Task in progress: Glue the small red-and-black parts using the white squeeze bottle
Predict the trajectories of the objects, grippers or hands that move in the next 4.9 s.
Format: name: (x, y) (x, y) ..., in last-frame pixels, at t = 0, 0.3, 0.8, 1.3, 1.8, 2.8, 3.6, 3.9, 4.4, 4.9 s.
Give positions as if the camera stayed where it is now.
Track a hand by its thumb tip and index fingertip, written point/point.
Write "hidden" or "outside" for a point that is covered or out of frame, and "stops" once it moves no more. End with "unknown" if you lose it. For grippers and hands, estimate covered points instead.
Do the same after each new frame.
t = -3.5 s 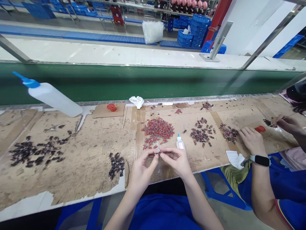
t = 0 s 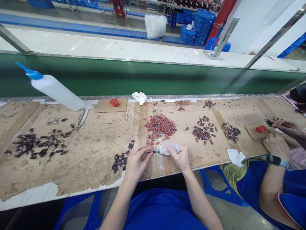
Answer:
small white squeeze bottle with teal tip: (169, 149) (182, 144) (182, 144) (185, 146) (185, 146) (185, 146) (185, 146) (185, 146) (185, 146) (188, 144)
left hand: (151, 152)/(152, 151) (150, 153)/(151, 151) (145, 144)/(146, 145) (147, 146)/(150, 145) (151, 150)/(153, 150) (157, 153)/(158, 152) (158, 154)/(158, 152) (157, 154)/(156, 152) (131, 145)/(130, 145) (130, 138)/(133, 141)
right hand: (167, 146)/(168, 153) (178, 144)/(178, 142) (173, 148)/(176, 143) (151, 146)/(150, 144) (158, 149)/(158, 148) (159, 151)/(158, 151) (161, 152)/(159, 151) (161, 154)/(157, 153) (190, 139)/(193, 133) (184, 146)/(187, 142)

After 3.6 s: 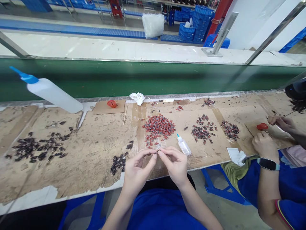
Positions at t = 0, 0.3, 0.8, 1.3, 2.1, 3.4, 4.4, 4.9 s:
small white squeeze bottle with teal tip: (184, 146) (184, 146) (184, 146) (187, 144) (166, 148) (165, 149) (182, 143) (174, 144)
small black part: hidden hidden hidden (131, 145) (151, 152) stops
left hand: (156, 155)/(156, 153) (155, 155)/(154, 153) (129, 146)/(129, 146) (129, 140)/(132, 142) (149, 154)/(150, 148) (149, 154)/(148, 152) (146, 146)/(146, 146) (147, 150)/(152, 149)
right hand: (158, 153)/(156, 152) (158, 155)/(155, 154) (189, 138)/(192, 133) (183, 146)/(186, 142) (163, 147)/(165, 150) (163, 147)/(164, 149) (179, 144)/(183, 140) (153, 149)/(154, 146)

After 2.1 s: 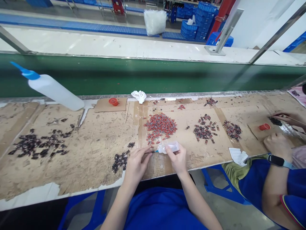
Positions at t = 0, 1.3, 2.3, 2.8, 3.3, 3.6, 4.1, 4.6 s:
small white squeeze bottle with teal tip: (168, 148) (167, 148) (184, 142) (176, 143) stops
left hand: (150, 153)/(152, 147) (151, 153)/(150, 151) (147, 145)/(148, 145) (149, 149)/(154, 148) (149, 152)/(152, 151) (150, 152)/(152, 151) (156, 156)/(155, 153) (159, 156)/(156, 154)
right hand: (165, 146)/(167, 149) (165, 146)/(165, 148) (180, 143)/(185, 139) (155, 148)/(156, 145) (159, 148)/(156, 148) (155, 149)/(154, 150) (158, 152)/(156, 152) (160, 154)/(156, 153)

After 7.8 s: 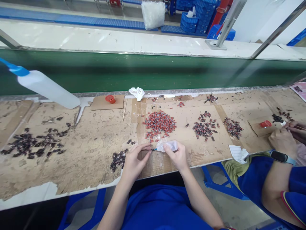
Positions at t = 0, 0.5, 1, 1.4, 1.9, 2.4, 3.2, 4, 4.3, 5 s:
small white squeeze bottle with teal tip: (167, 147) (168, 147) (169, 146) (184, 142) stops
small black part: (153, 149) (153, 150) (153, 150) (153, 150) (152, 150) (153, 149) (157, 149) (160, 152) hidden hidden
left hand: (150, 151)/(151, 145) (150, 151)/(149, 144) (150, 151)/(149, 144) (150, 145)/(148, 147) (148, 146)/(150, 149) (150, 150)/(152, 149) (156, 152)/(152, 147) (159, 155)/(154, 148) (144, 146)/(141, 141) (137, 143)/(142, 141)
right hand: (164, 145)/(165, 149) (166, 145)/(166, 148) (168, 143)/(169, 147) (180, 144)/(186, 136) (159, 147)/(158, 142) (158, 145)/(156, 146) (158, 149)/(159, 149) (161, 155)/(162, 147) (185, 140)/(184, 137) (190, 142)/(188, 139)

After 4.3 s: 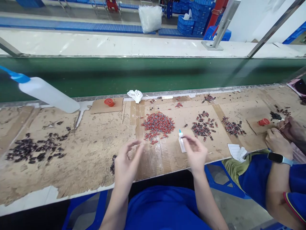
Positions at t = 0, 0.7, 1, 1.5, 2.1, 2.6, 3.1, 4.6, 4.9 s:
small white squeeze bottle with teal tip: (183, 142) (183, 142) (185, 142) (175, 146) (164, 147) (165, 147) (165, 147) (184, 147) (184, 147)
left hand: (143, 147)/(140, 142) (136, 144)/(141, 143) (148, 151)/(151, 151) (147, 153)/(148, 151) (148, 152)/(147, 151) (148, 153)/(147, 151) (148, 153)/(147, 151) (149, 155)/(148, 152) (150, 153)/(151, 152)
right hand: (183, 140)/(182, 137) (188, 142)/(186, 139) (181, 143)/(184, 140) (173, 144)/(172, 145) (161, 147)/(162, 148) (162, 146)/(164, 149) (164, 145)/(166, 148) (163, 145)/(160, 143) (160, 147)/(157, 147)

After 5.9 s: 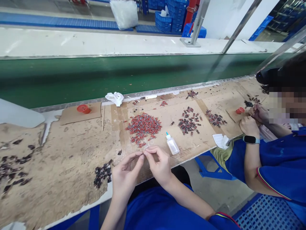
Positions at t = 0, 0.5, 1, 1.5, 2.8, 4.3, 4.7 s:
small white squeeze bottle with teal tip: (172, 144) (172, 144) (172, 144) (172, 144) (161, 145) (152, 147) (169, 140)
left hand: (143, 157)/(141, 154) (145, 155)/(144, 152) (145, 156)/(145, 153) (146, 156)/(140, 144) (135, 155)/(137, 155) stops
right hand: (146, 152)/(144, 155) (147, 151)/(145, 152) (148, 152)/(145, 153) (168, 140)/(166, 138) (159, 143)/(159, 143) (150, 147)/(153, 148) (166, 140)/(168, 139)

